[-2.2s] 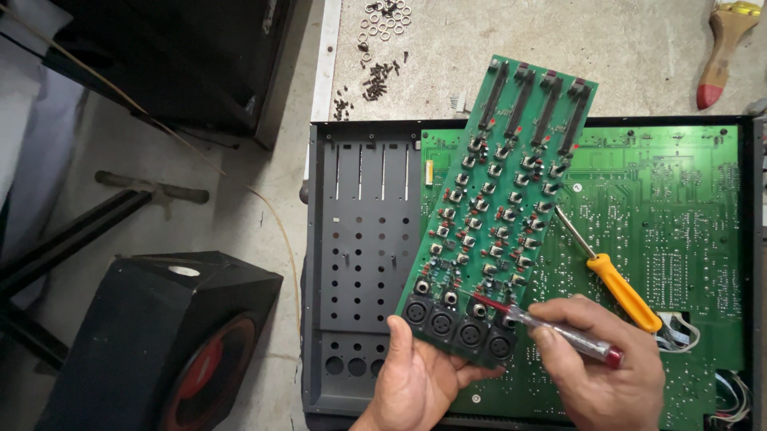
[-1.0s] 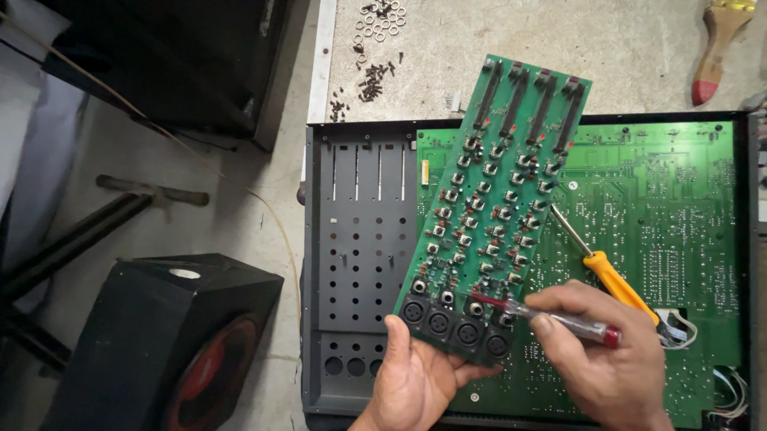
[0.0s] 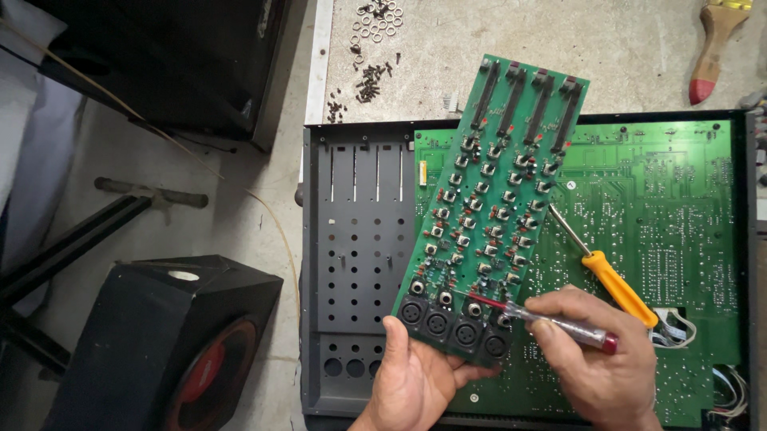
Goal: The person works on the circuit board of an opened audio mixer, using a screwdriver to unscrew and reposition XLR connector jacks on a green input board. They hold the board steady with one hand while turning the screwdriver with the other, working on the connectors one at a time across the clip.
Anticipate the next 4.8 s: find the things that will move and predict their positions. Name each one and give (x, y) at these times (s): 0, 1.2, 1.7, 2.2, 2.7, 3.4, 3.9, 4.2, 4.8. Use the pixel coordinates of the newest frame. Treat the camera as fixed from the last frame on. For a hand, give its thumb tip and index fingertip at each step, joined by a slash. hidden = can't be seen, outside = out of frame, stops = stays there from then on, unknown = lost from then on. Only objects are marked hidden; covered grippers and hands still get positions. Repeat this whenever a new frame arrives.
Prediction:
right hand: (538, 326)/(532, 305) (546, 323)/(543, 304) (545, 323)/(545, 302) (542, 323)/(538, 303) (530, 328)/(531, 304) (547, 320)/(548, 298) (547, 321)/(547, 302) (553, 323)/(551, 300) (557, 324)/(552, 302)

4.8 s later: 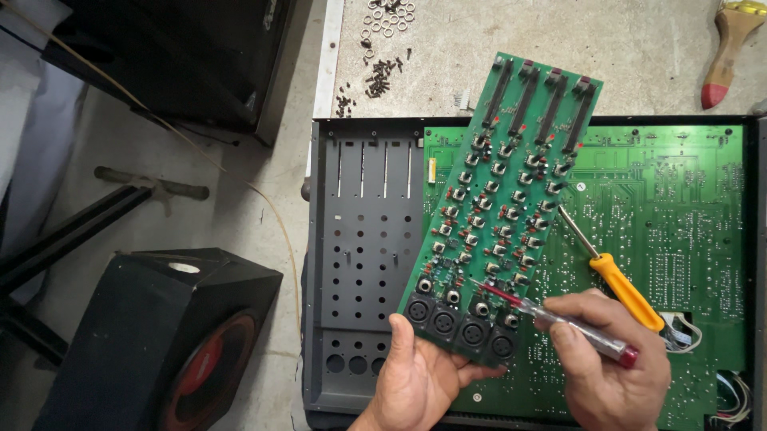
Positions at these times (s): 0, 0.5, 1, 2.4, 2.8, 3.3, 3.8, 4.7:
clear and red tester screwdriver: (555, 321) (550, 323) (546, 319) (534, 319) (534, 318) (544, 324) (534, 321) (535, 322)
right hand: (561, 325)/(557, 303) (552, 328)/(550, 305) (547, 321)/(543, 300) (524, 324)/(523, 301) (524, 324)/(527, 301) (534, 328)/(536, 305) (525, 324)/(526, 300) (525, 325)/(527, 301)

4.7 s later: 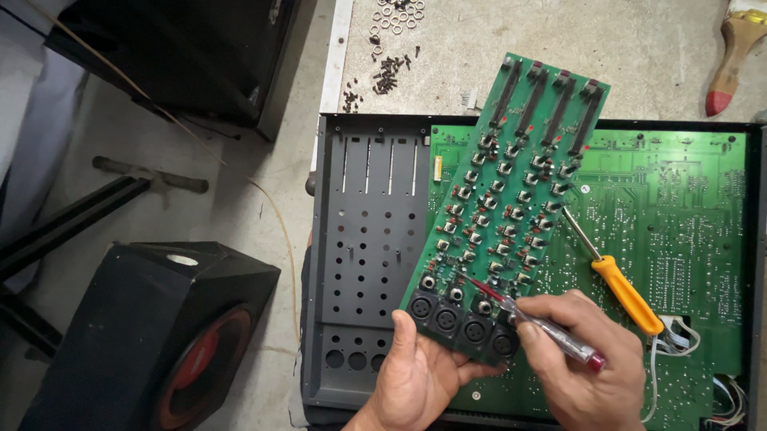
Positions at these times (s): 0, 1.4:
clear and red tester screwdriver: (535, 322) (606, 337)
right hand: (524, 325)/(527, 301) (610, 333)/(603, 323)

